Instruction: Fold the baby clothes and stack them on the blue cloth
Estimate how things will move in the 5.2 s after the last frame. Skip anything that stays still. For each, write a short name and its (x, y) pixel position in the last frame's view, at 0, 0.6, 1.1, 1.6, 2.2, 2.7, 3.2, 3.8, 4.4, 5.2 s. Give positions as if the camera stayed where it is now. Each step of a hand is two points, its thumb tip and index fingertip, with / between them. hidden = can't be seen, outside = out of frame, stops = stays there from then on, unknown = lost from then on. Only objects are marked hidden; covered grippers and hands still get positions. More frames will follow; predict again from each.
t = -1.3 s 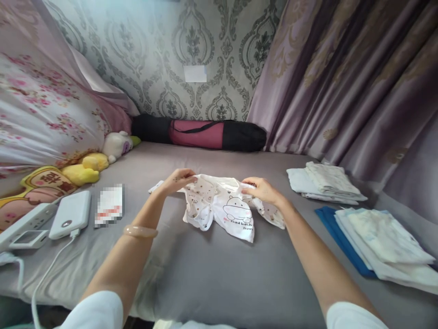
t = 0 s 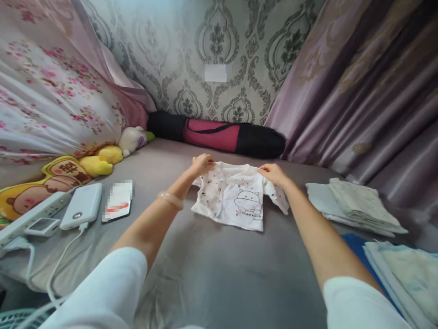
left hand: (213, 164)/(212, 164) (195, 207)/(202, 204) (201, 204)/(197, 203) (208, 218)/(211, 217) (189, 187)/(183, 180) (181, 183)/(177, 184) (175, 173)/(174, 177) (237, 183)/(235, 182) (237, 178)/(237, 177) (251, 195)/(250, 190)
right hand: (260, 171)/(259, 172) (260, 226)/(257, 221) (263, 220)/(258, 219) (245, 217)/(237, 215) (251, 202)/(248, 207) (282, 198)/(284, 195) (284, 194)/(286, 196) (289, 192)/(288, 187) (288, 190)/(289, 186) (237, 166)/(237, 163)

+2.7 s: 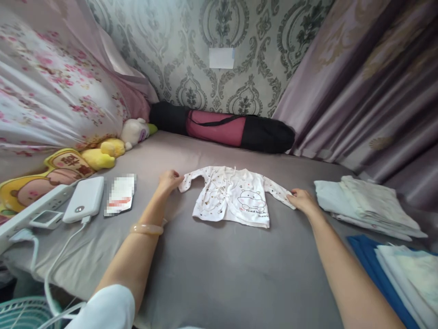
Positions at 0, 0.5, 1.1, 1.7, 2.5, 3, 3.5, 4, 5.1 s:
left hand: (184, 178)/(179, 179) (177, 167)/(176, 171) (241, 179)/(239, 179) (241, 174)/(241, 173) (256, 192)/(254, 187) (238, 217)/(241, 208) (243, 214)/(241, 210) (241, 214)/(240, 211) (224, 192)/(224, 196)
right hand: (287, 196)/(290, 193) (291, 192)/(292, 195) (296, 190)/(294, 185) (295, 188)/(296, 184) (241, 161)/(242, 159) (252, 164)/(247, 161) (242, 180)/(247, 174) (231, 174)/(226, 173) (251, 185)/(247, 180)

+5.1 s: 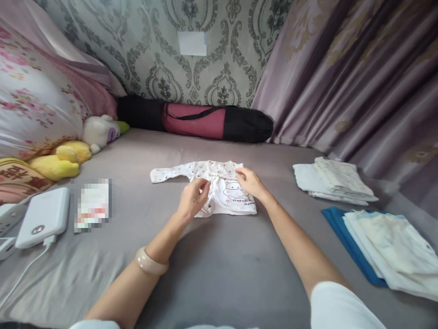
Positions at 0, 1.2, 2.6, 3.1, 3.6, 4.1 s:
left hand: (210, 186)/(211, 190) (218, 196)/(222, 187) (160, 171)/(155, 174) (154, 161)/(152, 164) unknown
right hand: (236, 175)/(232, 171) (227, 203)/(221, 201) (202, 171)/(206, 164) (201, 174)/(204, 167) (199, 173)/(201, 166) (223, 157)/(215, 164)

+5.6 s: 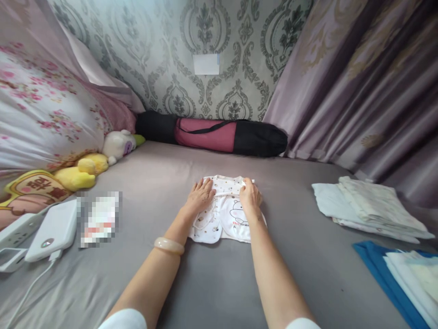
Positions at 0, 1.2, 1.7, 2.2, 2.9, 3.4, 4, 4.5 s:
white patterned baby shirt: (226, 208) (227, 208) (229, 210) (227, 210) (231, 222) (232, 203) stops
left hand: (214, 191)/(213, 182) (196, 198)/(196, 194) (200, 226)/(193, 209) (188, 235)/(199, 220) (195, 230)/(198, 230) (207, 188)/(206, 190) (203, 188)/(198, 184) (225, 207)/(220, 194)
right hand: (246, 187)/(243, 182) (253, 185)/(251, 178) (262, 228)/(261, 221) (268, 236)/(255, 229) (274, 246)/(267, 244) (260, 193)/(257, 197) (262, 199)/(264, 197) (233, 209)/(233, 195)

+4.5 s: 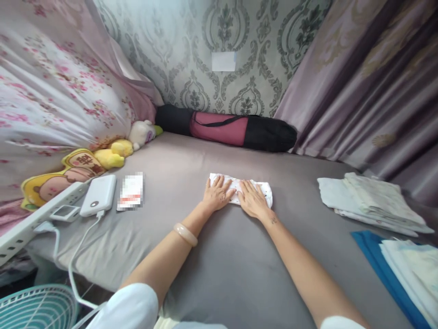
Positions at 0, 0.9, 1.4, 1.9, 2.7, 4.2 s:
left hand: (234, 190)/(230, 180) (211, 181)/(213, 173) (234, 192)/(233, 183) (230, 184)/(226, 174) (240, 195)/(240, 187) (235, 187)/(239, 181)
right hand: (241, 193)/(242, 182) (265, 191)/(266, 182) (239, 194)/(239, 184) (252, 188)/(254, 178) (265, 189)/(265, 195) (238, 180)/(237, 179)

